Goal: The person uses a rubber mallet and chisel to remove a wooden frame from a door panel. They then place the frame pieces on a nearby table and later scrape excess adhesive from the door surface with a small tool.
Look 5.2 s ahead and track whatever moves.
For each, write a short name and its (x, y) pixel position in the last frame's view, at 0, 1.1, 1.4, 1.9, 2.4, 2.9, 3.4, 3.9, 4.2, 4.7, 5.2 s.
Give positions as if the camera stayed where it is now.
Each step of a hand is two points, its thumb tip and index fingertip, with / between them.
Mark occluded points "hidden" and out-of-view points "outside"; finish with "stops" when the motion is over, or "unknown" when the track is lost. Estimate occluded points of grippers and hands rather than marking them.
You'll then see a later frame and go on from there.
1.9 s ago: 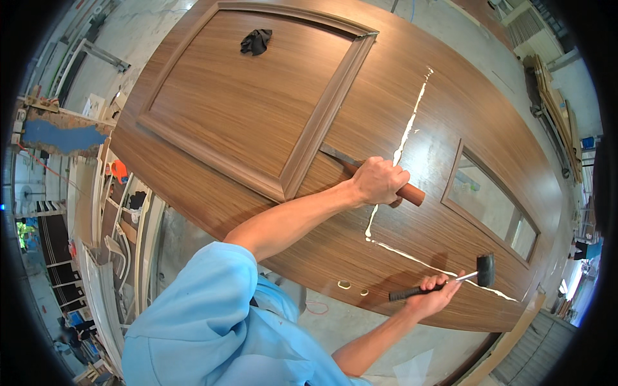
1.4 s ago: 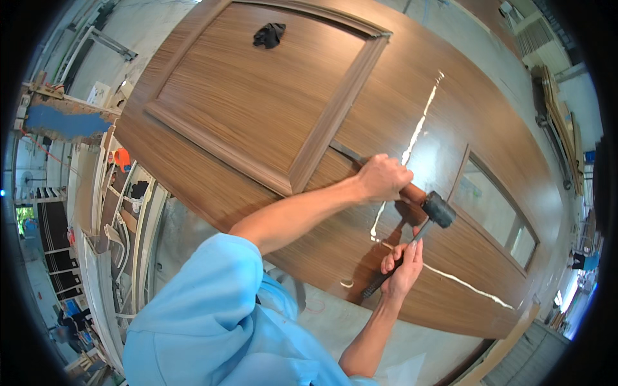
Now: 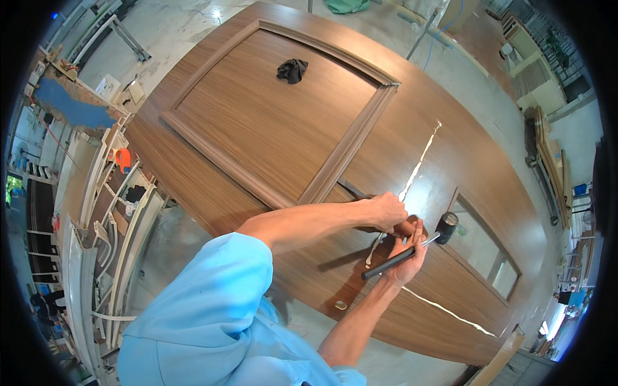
chisel with wooden handle: (380, 205) (387, 209) (389, 210) (372, 217) (405, 177) (403, 176) (398, 172) (398, 172) (397, 172) (396, 174) (386, 167)
black rubber mallet: (425, 242) (439, 242) (443, 240) (420, 253) (448, 296) (452, 283) (431, 229) (459, 259) (458, 253) (443, 234) (421, 238)
left hand: (390, 233)/(390, 217) (395, 225)/(399, 219) (399, 232)/(400, 219) (399, 239)/(396, 234) (428, 201)/(430, 190) (423, 196)/(423, 182) (420, 198)/(418, 182) (419, 197)/(418, 181) (418, 196)/(417, 181) (414, 194)/(413, 181) (406, 188)/(407, 173)
right hand: (421, 240)/(421, 231) (438, 237)/(436, 233) (438, 237)/(442, 221) (414, 253)/(419, 238) (443, 291)/(453, 278) (447, 281)/(454, 273) (426, 235)/(429, 226) (454, 250)/(456, 244) (453, 248)/(453, 242) (434, 235)/(429, 229) (410, 236)/(414, 235)

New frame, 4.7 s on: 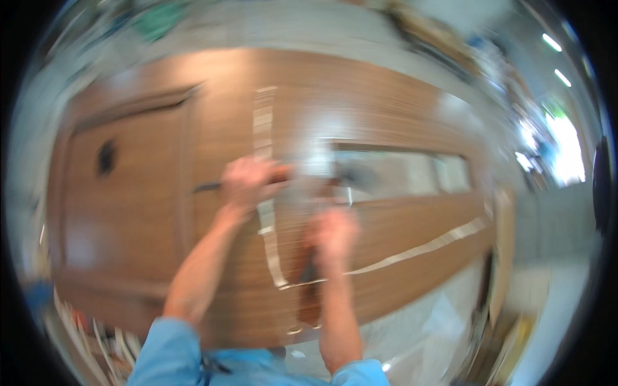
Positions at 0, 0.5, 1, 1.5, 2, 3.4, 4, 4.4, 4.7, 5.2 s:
chisel with wooden handle: (246, 179) (230, 179) (235, 158) (269, 243) (282, 296) stops
black rubber mallet: (333, 207) (316, 218) (312, 216) (328, 210) (324, 219) stops
L-shaped wooden frame piece: (175, 286) (175, 286) (175, 286) (175, 286) (175, 286) (192, 293) (179, 300) (179, 288) stops
left hand: (280, 183)/(268, 173) (269, 182)/(257, 169) (264, 161)/(251, 151) (316, 267)/(314, 263) (234, 329)/(231, 318) (75, 260)/(67, 260) (70, 260)/(66, 262) (66, 277)/(68, 274) (69, 275)/(68, 272) (67, 271)/(67, 275)
right hand: (326, 212)/(319, 209) (308, 224)/(313, 217) (302, 223)/(308, 217) (314, 224)/(317, 212) (311, 229)/(315, 217) (194, 239)/(204, 240) (183, 244)/(188, 230) (205, 231)/(219, 218) (80, 255)/(71, 244) (71, 257)/(63, 256)

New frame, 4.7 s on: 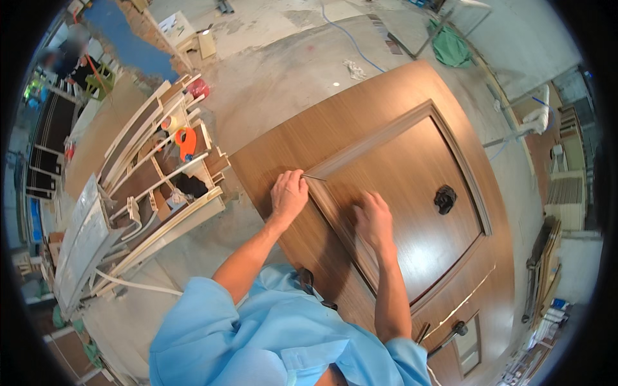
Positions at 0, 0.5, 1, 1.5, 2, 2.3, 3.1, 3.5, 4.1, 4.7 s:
L-shaped wooden frame piece: (430, 107) (428, 105) (430, 106) (418, 102) (420, 107) (421, 107) (424, 109) (407, 95) (405, 79) (403, 30)
left hand: (302, 178)/(300, 171) (308, 177)/(303, 178) (310, 181)/(302, 171) (340, 167)/(332, 148) (345, 167)/(333, 151) (345, 167)/(332, 151) (346, 168)/(335, 151) (405, 123)/(389, 110) (408, 119)/(400, 106) (420, 81)/(414, 73)
right hand: (360, 210)/(365, 194) (331, 180)/(323, 165) (359, 166)/(363, 146) (461, 193)/(477, 187) (479, 192)/(490, 186) (480, 191)/(492, 186) (481, 196)/(492, 190) (468, 178)/(480, 176) (460, 169)/(466, 164) (489, 168)/(496, 164)

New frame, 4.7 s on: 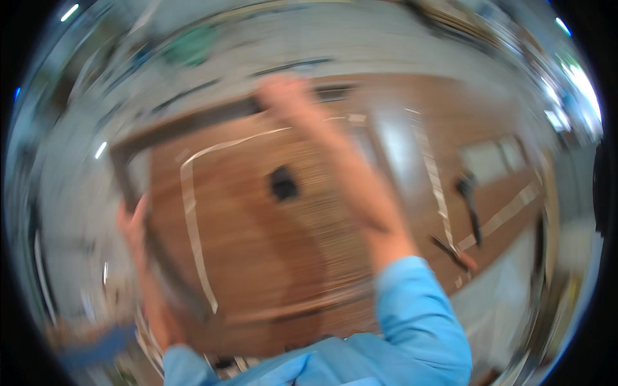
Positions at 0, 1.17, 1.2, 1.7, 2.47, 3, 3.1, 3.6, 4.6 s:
L-shaped wooden frame piece: (118, 152) hidden hidden hidden (456, 381) (556, 298) (561, 285) (583, 268) (564, 297)
L-shaped wooden frame piece: (372, 292) (420, 305) (422, 306) (521, 310) outside outside outside hidden hidden
left hand: (141, 198)/(138, 193) outside outside outside (442, 369)/(435, 355) (538, 308)/(533, 303) (545, 296)/(541, 291) (574, 278)/(572, 276) (564, 294)/(565, 293)
right hand: (268, 108)/(267, 94) (339, 315)/(341, 297) (340, 315)/(341, 297) (458, 315)/(468, 295) unknown

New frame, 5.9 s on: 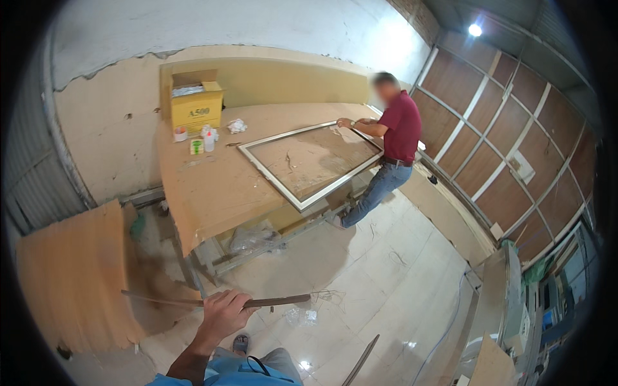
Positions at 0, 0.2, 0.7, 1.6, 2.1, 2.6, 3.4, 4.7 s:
L-shaped wooden frame piece: (307, 298) (327, 272) (371, 236) (331, 167) (269, 128) (293, 99) (257, 93) (216, 113)
L-shaped wooden frame piece: (357, 367) (344, 361) (364, 334) (361, 319) (332, 345) (389, 307) (388, 297) (401, 304)
left hand: (258, 310)/(248, 303) (288, 269)/(281, 261) (349, 216)/(344, 208) (313, 153)/(308, 148) (268, 141)/(264, 140) (293, 119)/(290, 120) (269, 102)/(271, 108) (228, 126)/(232, 129)
right hand: (328, 376)/(325, 380) (332, 363)/(329, 368) (362, 323)/(360, 326) (341, 310)/(339, 314) (375, 294)/(372, 296) (457, 325)/(452, 322) (443, 325)/(439, 317) (440, 321)/(436, 306)

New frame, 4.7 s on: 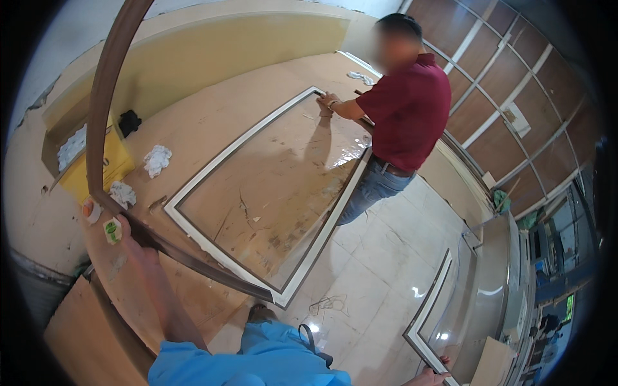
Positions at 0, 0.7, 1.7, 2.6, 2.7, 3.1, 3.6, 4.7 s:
L-shaped wooden frame piece: (97, 194) (303, 122) (481, 323) (478, 374) (477, 375) (477, 375) (477, 375) hidden
L-shaped wooden frame piece: (410, 335) (389, 377) hidden outside stops
left hand: (120, 215)/(130, 214) (331, 176)/(333, 184) (488, 350)/(484, 353) outside outside unknown
right hand: (449, 374)/(448, 359) outside unknown

